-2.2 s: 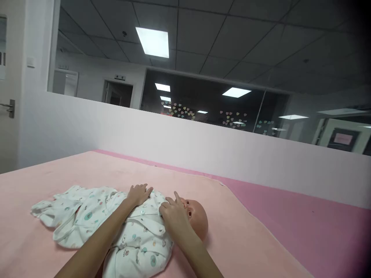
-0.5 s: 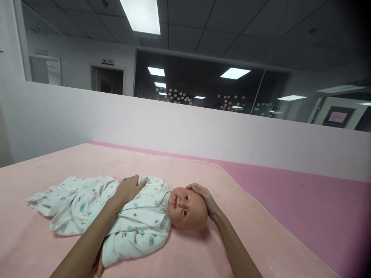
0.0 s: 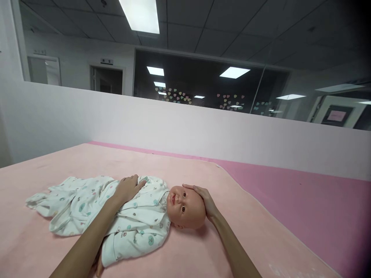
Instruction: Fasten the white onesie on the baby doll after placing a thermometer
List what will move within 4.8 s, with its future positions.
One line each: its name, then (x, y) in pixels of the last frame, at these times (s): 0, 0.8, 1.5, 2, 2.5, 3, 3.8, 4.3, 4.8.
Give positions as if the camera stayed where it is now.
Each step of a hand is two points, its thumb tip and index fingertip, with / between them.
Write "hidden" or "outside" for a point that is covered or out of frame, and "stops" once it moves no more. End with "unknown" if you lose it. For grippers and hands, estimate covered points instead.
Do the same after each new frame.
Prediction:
right hand: (193, 185)/(185, 185) (193, 187)/(184, 186) (197, 182)/(188, 184) (197, 181)/(189, 185) (193, 185)/(188, 188) (193, 193)/(184, 188) (188, 184)/(179, 185) (188, 191)/(179, 189) (187, 191)/(179, 187)

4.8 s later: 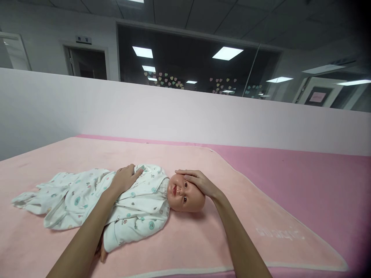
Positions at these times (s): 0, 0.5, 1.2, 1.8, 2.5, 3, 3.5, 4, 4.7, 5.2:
white patterned onesie: (104, 200) (105, 200) (105, 200) (105, 200) (106, 199) (109, 199) (109, 193) (110, 193) (107, 199) (107, 199)
baby doll: (185, 194) (185, 194) (186, 189) (186, 189) (182, 188) (174, 186) stops
left hand: (142, 169)/(135, 175) (142, 169)/(135, 175) (141, 170)/(135, 175) (141, 170)/(136, 174) (143, 169)/(143, 162) (151, 169)/(153, 170) (152, 174)/(154, 172) (151, 172)/(155, 170) (151, 172)/(152, 168) (140, 162)/(142, 163)
right hand: (184, 175)/(176, 172) (186, 173)/(177, 173) (195, 163)/(189, 158) (196, 163)/(189, 159) (188, 169)/(182, 168) (154, 195)/(147, 197) (152, 176)/(153, 168) unknown

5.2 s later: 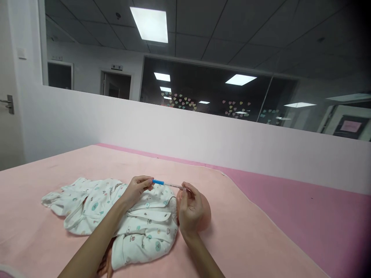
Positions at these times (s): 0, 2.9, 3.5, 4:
thermometer with blue end: (168, 185) (194, 246) hidden hidden
left hand: (152, 179)/(154, 180) (165, 202)/(168, 193) (165, 198)/(167, 197) (165, 195)/(164, 194)
right hand: (186, 191)/(186, 186) (193, 266)/(194, 253) (166, 200)/(165, 205) (167, 204)/(166, 209)

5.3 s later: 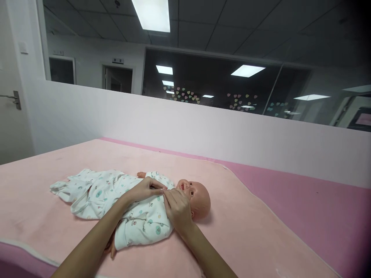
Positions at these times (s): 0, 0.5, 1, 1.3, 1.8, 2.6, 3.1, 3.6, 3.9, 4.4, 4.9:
left hand: (166, 192)/(169, 190) (165, 189)/(168, 189) (166, 192)/(169, 189) (166, 192)/(169, 188) (166, 191)/(169, 191) (166, 190)/(170, 187) (165, 191)/(168, 191) (163, 193)/(166, 194) (159, 183)/(163, 179) (147, 198)/(150, 191) (149, 197)/(150, 193)
right hand: (167, 196)/(162, 191) (167, 196)/(168, 181) (168, 196)/(168, 185) (168, 195)/(166, 187) (168, 197)/(162, 190) (170, 197)/(163, 194) (169, 196)/(164, 194) (168, 196)/(163, 198) (166, 198)/(159, 194) (150, 193)/(148, 193) (152, 193)/(150, 198)

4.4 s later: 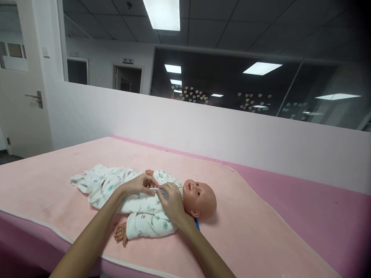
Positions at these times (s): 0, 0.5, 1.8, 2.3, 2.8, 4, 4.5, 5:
white patterned onesie: (130, 197) (131, 196) (131, 194) (131, 192) (132, 189) (135, 185) (136, 191) (135, 192)
left hand: (156, 195)/(158, 189) (157, 194)/(157, 190) (156, 192)/(156, 189) (155, 191)/(155, 189) (155, 189)/(156, 187) stops

